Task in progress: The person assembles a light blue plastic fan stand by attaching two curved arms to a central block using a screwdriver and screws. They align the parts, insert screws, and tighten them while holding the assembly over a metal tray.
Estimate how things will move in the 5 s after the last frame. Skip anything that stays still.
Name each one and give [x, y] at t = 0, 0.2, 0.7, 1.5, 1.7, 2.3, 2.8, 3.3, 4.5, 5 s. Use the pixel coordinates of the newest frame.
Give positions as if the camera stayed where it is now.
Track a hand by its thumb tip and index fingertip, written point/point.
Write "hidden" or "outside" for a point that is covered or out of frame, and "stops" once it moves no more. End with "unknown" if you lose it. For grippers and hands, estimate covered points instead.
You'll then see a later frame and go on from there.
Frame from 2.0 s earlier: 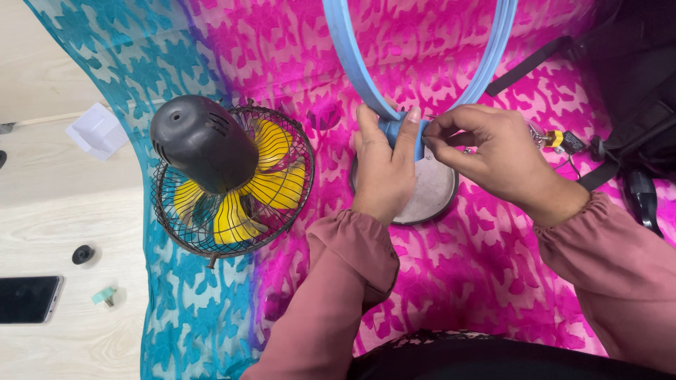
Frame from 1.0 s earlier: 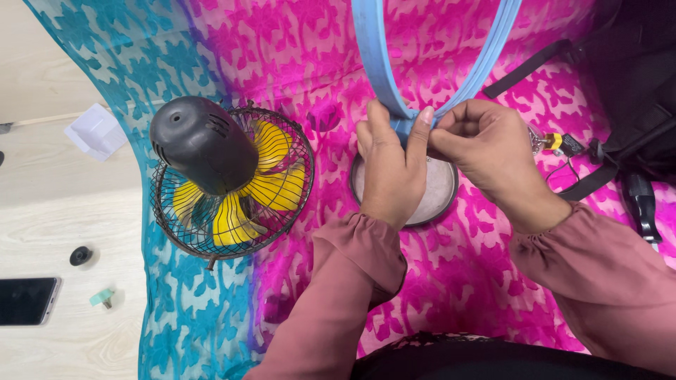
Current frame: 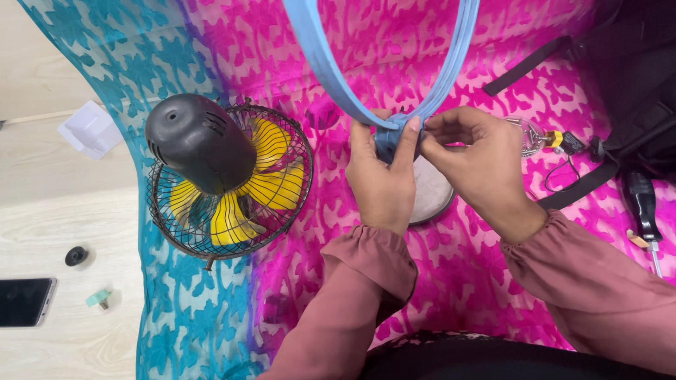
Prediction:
light blue plastic fan stand with two curved arms: [392, 131] [391, 129] [391, 131] [386, 127] [385, 127] [383, 148] [385, 150] [377, 146] [383, 156] [378, 158]
small metal screw: hidden hidden hidden [416, 128] [415, 127] hidden hidden hidden hidden [403, 147]
left hand: [414, 119]/[390, 114] [413, 119]/[391, 110] [414, 119]/[388, 110] [408, 114]/[385, 113] [405, 112]/[384, 111] [403, 137]/[382, 135] [405, 139]/[384, 143] [395, 131]/[371, 125] [400, 142]/[374, 148] [392, 142]/[369, 151]
right hand: [422, 134]/[429, 122] [424, 129]/[428, 122] [413, 155]/[429, 133] [422, 132]/[430, 130] [420, 132]/[424, 124] [421, 153]/[422, 152] [414, 154]/[421, 158] [419, 156]/[420, 145] [412, 160]/[411, 167] [409, 166]/[410, 161]

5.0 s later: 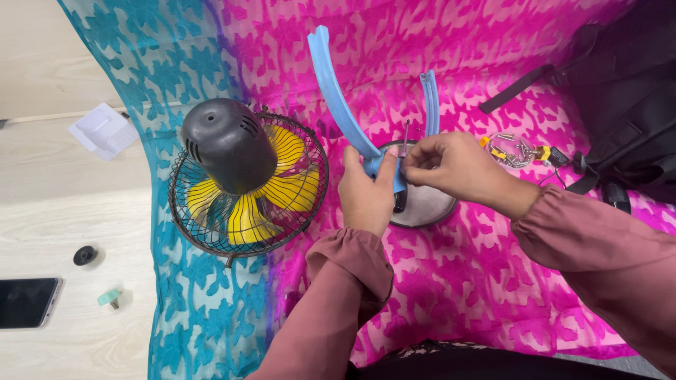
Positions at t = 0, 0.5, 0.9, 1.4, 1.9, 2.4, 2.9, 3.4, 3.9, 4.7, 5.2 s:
light blue plastic fan stand with two curved arms: [379, 165] [379, 165] [377, 164] [378, 164] [373, 170] [371, 174] [374, 164] [376, 169] [383, 171] [383, 180] [379, 177]
left hand: [393, 150]/[370, 158] [396, 152]/[371, 160] [393, 150]/[373, 157] [393, 150]/[374, 158] [388, 157]/[369, 167] [382, 158]/[367, 164] [389, 151]/[369, 159] [386, 151]/[373, 163] [396, 156]/[381, 160] [385, 165]/[372, 167] [388, 163]/[374, 163]
right hand: [408, 173]/[408, 169] [408, 165]/[407, 177] [408, 163]/[408, 172] [411, 182]/[410, 171] [403, 179]/[408, 176] [408, 189]/[401, 174] [404, 162]/[407, 170] [408, 184]/[406, 166] [408, 173]/[418, 174] [404, 182]/[408, 183] [402, 187]/[411, 176]

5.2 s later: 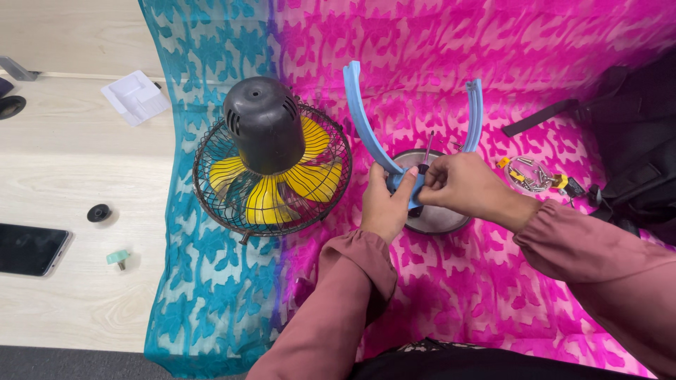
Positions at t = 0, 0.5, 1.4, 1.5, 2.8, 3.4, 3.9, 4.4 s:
light blue plastic fan stand with two curved arms: [402, 184] [401, 178] [408, 184] [406, 182] [403, 184] [427, 183] [427, 185] [435, 189]
left hand: [414, 171]/[399, 169] [411, 167]/[395, 169] [422, 172]/[406, 175] [420, 169]/[404, 171] [415, 171]/[402, 168] [435, 171]/[424, 168] [436, 173]/[424, 170] [445, 178]/[434, 175]
right hand: [423, 197]/[432, 187] [427, 184]/[430, 185] [431, 198]/[435, 183] [425, 193]/[431, 181] [427, 200]/[435, 184] [450, 198]/[454, 183] [452, 189]/[457, 193] [455, 200]/[466, 193]

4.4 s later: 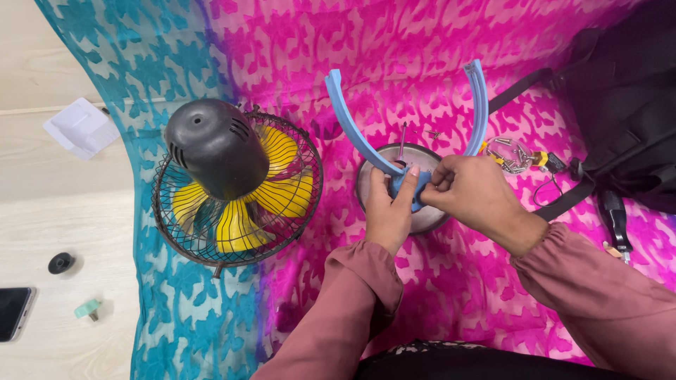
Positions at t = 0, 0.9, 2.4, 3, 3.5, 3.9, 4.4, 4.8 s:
left hand: [414, 171]/[403, 168] [419, 182]/[401, 165] stops
right hand: [427, 193]/[438, 183] [436, 181]/[436, 173] [438, 185]/[440, 179] [430, 189]/[438, 185] [433, 185]/[440, 178] [437, 186]/[440, 183] [434, 192]/[444, 183] [438, 186]/[443, 183]

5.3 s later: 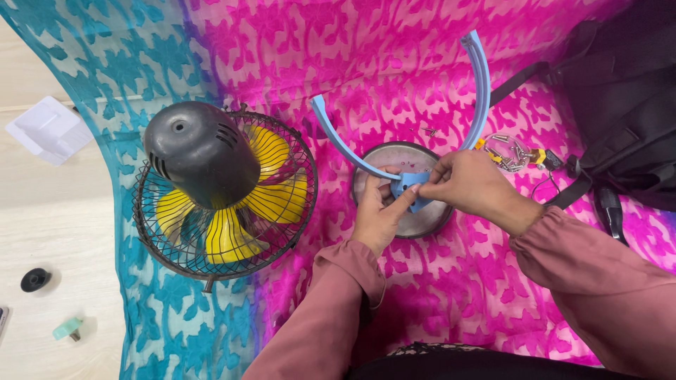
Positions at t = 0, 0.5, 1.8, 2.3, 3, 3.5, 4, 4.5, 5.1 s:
light blue plastic fan stand with two curved arms: [410, 184] [408, 184] [399, 152] [399, 162] [397, 173] [396, 173] [395, 175] stops
small metal screw: hidden hidden [422, 155] [420, 163] [418, 173] hidden hidden hidden hidden
left hand: [414, 189]/[397, 169] [415, 189]/[397, 169] [409, 155]/[389, 136] [411, 166]/[392, 147] [409, 167]/[388, 157] [413, 169]/[394, 162] [410, 169]/[390, 162] stops
right hand: [428, 193]/[439, 187] [427, 195]/[433, 180] [428, 153]/[422, 151] [421, 165]/[422, 164] [425, 178]/[422, 168] [424, 174]/[428, 178] [419, 184]/[425, 178] [420, 175]/[418, 176] [417, 178]/[418, 180]

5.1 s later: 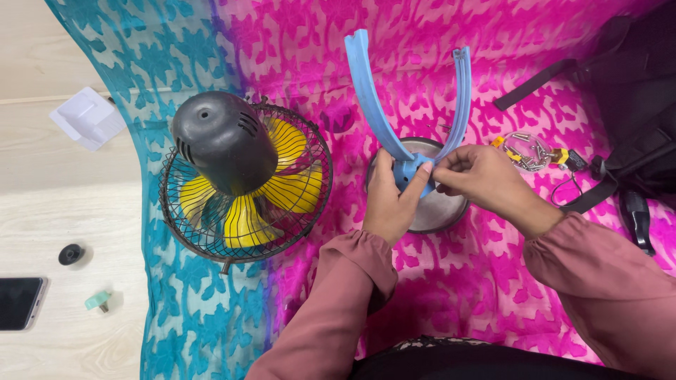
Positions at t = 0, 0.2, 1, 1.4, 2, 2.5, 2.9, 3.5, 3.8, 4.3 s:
right hand: [438, 174]/[439, 176] [437, 175]/[441, 182] [441, 164]/[439, 180] [437, 170]/[443, 179] [431, 176]/[438, 172] [436, 181]/[430, 164] [439, 171]/[439, 175] [438, 173]/[438, 182] [435, 180]/[439, 171] [436, 191]/[432, 175]

